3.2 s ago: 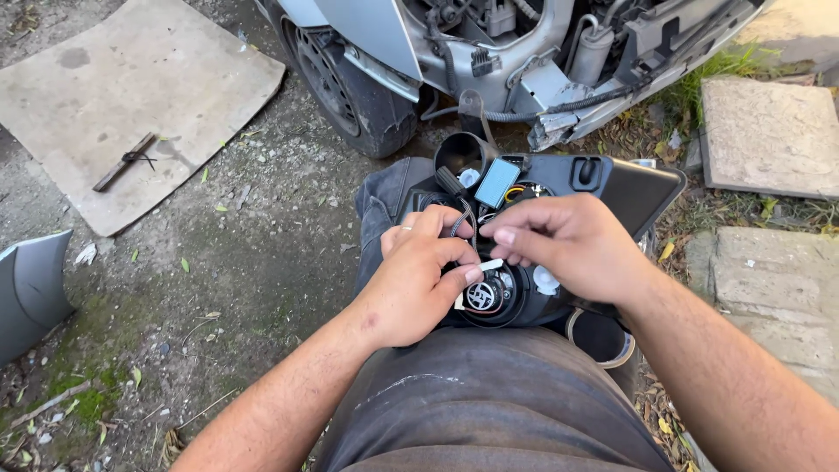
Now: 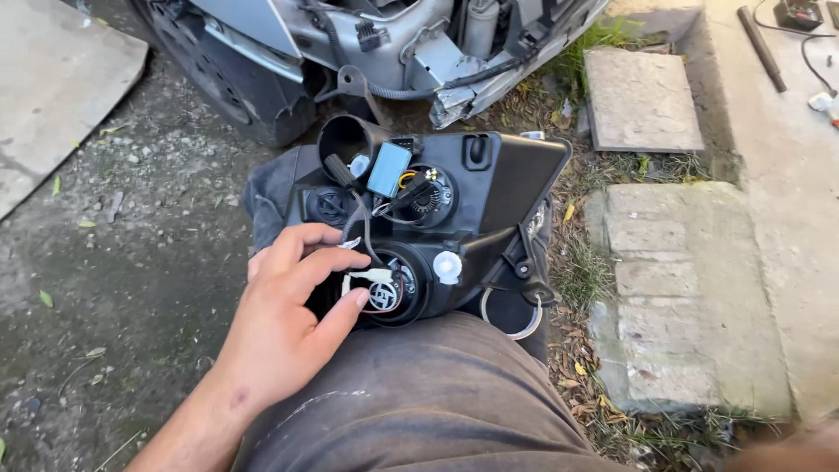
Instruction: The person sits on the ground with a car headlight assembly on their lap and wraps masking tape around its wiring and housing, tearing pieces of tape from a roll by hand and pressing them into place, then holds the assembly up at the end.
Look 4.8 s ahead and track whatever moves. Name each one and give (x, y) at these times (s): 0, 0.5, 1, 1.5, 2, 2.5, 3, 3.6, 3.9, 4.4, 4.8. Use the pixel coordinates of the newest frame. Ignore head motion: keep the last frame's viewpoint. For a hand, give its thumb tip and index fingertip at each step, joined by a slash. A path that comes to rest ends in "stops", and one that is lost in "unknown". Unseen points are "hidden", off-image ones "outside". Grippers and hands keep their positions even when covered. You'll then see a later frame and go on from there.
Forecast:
roll of masking tape: (511, 309) (587, 333) (571, 377) (595, 370) (575, 340) (496, 364) stops
torn strip of masking tape: hidden hidden hidden (544, 400) (347, 294) (418, 288) (455, 263) (400, 217) (405, 220) (398, 244) (392, 263)
headlight bulb wiring with black driver box: (370, 273) (386, 285) (386, 285) (386, 285) (386, 285) (386, 285) (383, 286) (380, 267) stops
left hand: (358, 301)/(365, 266) (387, 353)/(396, 300) (512, 370)/(529, 328) (497, 403)/(502, 405) (347, 296)/(304, 275) (410, 293)/(387, 286) (373, 289)/(379, 271) (372, 294)/(375, 261) (372, 286)/(382, 268) (372, 275)/(384, 274) (375, 272)/(387, 272)
right hand: (727, 430)/(711, 407) (604, 376)/(599, 372) (568, 429)/(553, 401) (579, 409)/(586, 405) (565, 381)/(553, 337) (497, 352)/(511, 292) (463, 268)/(465, 254) (418, 266)/(410, 207) (420, 267)/(415, 210) (406, 293)/(412, 287) (391, 275)/(407, 272)

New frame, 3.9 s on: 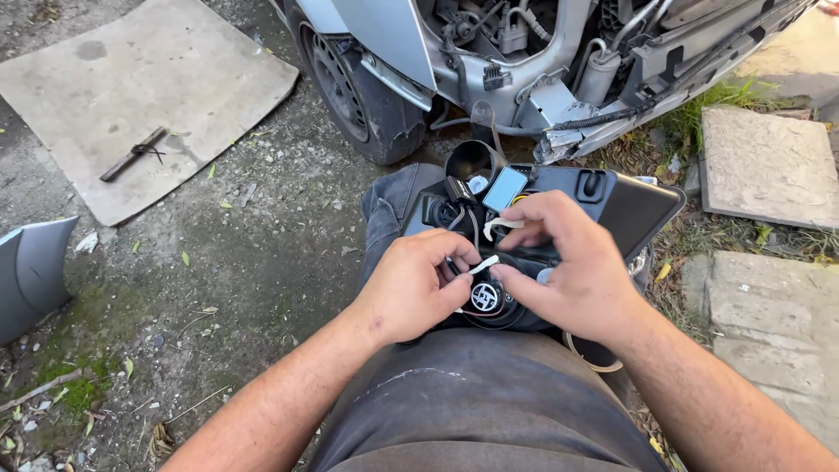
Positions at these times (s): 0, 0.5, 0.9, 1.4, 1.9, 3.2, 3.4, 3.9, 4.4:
torn strip of masking tape: (501, 226) (490, 247) (481, 264) (481, 267) (481, 266) (488, 277) (490, 271) (489, 272) (482, 275)
left hand: (458, 282)/(470, 268) (459, 273)/(468, 275) (461, 272)/(471, 274) (471, 294)/(470, 280) (466, 274)/(467, 273) (472, 279)/(470, 285) (471, 273)/(472, 282) (468, 271)/(470, 280) (477, 279)/(472, 271)
right hand: (508, 271)/(513, 218) (492, 292)/(499, 287) (479, 274)/(494, 275) (486, 269)/(497, 272) (507, 277)/(506, 268) (496, 286)/(490, 271) (503, 280)/(504, 264) (496, 271)/(493, 281) (492, 268)/(492, 271)

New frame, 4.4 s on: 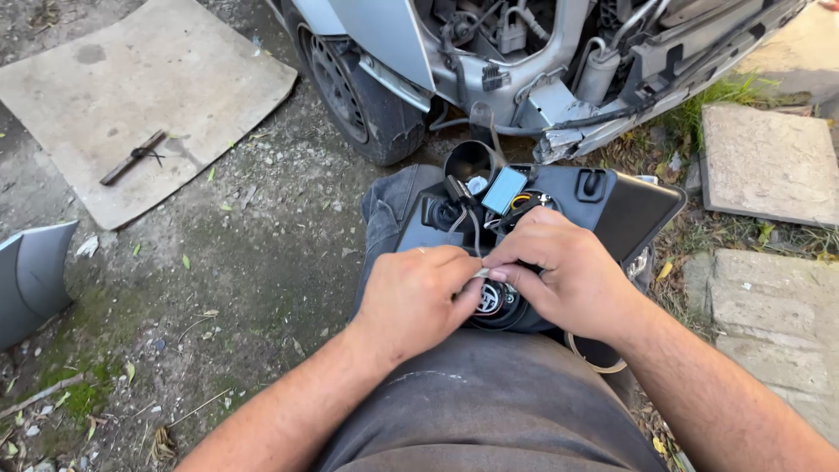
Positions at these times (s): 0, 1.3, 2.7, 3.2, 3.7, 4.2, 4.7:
roll of masking tape: (596, 351) (596, 351) (596, 351) (596, 351) (596, 351) (623, 366) (617, 368)
torn strip of masking tape: (482, 273) (478, 271) (490, 274) (487, 266) (495, 285) stops
left hand: (477, 277)/(472, 269) (476, 275)/(478, 270) (464, 279)/(468, 279) (475, 271)/(473, 268) (445, 270)/(458, 250) (457, 300)/(469, 280) (561, 404)/(575, 334)
right hand: (492, 266)/(492, 268) (497, 268)/(501, 276) (502, 285)/(498, 273) (501, 267)/(494, 262) (593, 381)/(604, 378) (621, 404)/(609, 372) (583, 430)/(571, 385)

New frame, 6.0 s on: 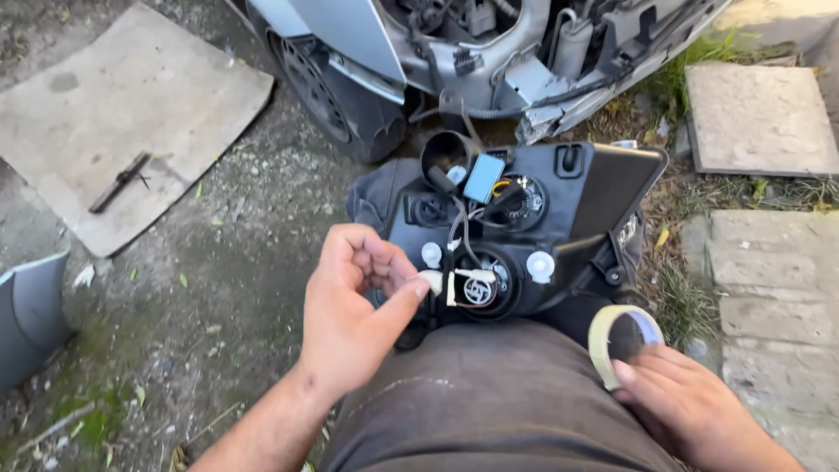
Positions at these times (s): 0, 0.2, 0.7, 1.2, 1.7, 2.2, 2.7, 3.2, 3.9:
roll of masking tape: (627, 346) (628, 345) (581, 329) (581, 329) (581, 329) hidden hidden hidden hidden
torn strip of masking tape: (430, 282) (441, 302) (466, 288) (492, 272) (492, 263) (473, 266) (473, 262) (477, 261) (466, 277)
left hand: (417, 294)/(386, 262) (431, 300)/(431, 271) (487, 291)/(512, 248) (476, 290)/(503, 235) (448, 265)/(428, 197) (453, 272)/(434, 240) (452, 270)/(433, 242) (449, 271)/(418, 236) (448, 290)/(450, 244)
right hand: (618, 409)/(612, 376) (630, 402)/(603, 360) (565, 331)/(576, 308) (501, 283)/(523, 250) (503, 264)/(521, 243) (489, 271)/(514, 247) (487, 270)/(516, 245) (477, 270)/(502, 286) (479, 278)/(475, 269)

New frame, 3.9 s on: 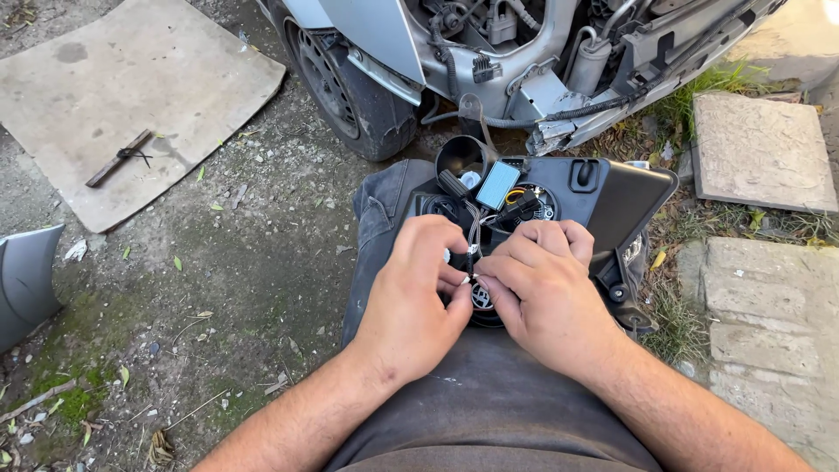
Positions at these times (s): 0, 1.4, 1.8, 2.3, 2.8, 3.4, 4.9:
torn strip of masking tape: (472, 279) (482, 272) (476, 272) (487, 275) (499, 278) (501, 279) (487, 285)
headlight bulb wiring with black driver box: (472, 273) (478, 270) (475, 269) (481, 269) (488, 277) stops
left hand: (453, 292)/(460, 245) (467, 276)/(473, 253) (478, 276)/(489, 268) (480, 276)/(486, 272) (479, 274)/(473, 284) (476, 274)/(476, 282) (463, 284)/(462, 264)
right hand: (485, 282)/(481, 273) (490, 271)/(490, 275) (494, 266)/(493, 268) (501, 272)/(497, 274) (494, 287)/(492, 293) (490, 279)/(516, 290) (493, 292)/(496, 293)

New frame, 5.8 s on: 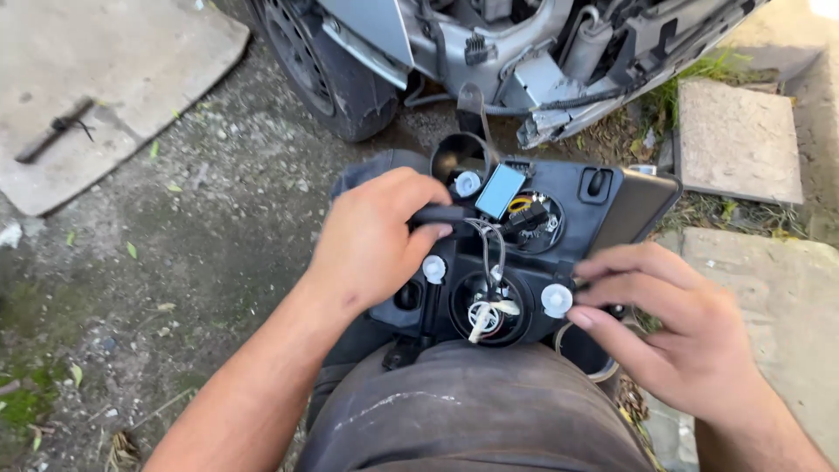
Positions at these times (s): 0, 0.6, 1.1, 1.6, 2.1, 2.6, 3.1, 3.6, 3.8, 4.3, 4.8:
headlight bulb wiring with black driver box: (490, 288) (473, 285) (460, 279) (469, 279) (463, 279) (466, 248) (465, 255) (464, 261) (464, 270) (465, 270) (457, 287)
left hand: (438, 236)/(440, 209) (460, 331)/(451, 276) (435, 299)/(451, 282) (442, 290)/(449, 285) (444, 300)/(442, 308) (428, 249)/(431, 232) (439, 269)/(439, 269) (426, 284)/(436, 257) (438, 283)/(450, 279) (427, 279)/(435, 276) (431, 280)/(447, 278)
right hand: (578, 324)/(583, 309) (511, 311)/(499, 298) (521, 295)/(514, 276) (514, 297)/(505, 281) (518, 296)/(504, 278) (497, 308)/(492, 270) (482, 273)/(489, 274) (496, 289)/(489, 263) (487, 288)/(472, 256) (523, 268)/(509, 252) (518, 281)/(492, 261)

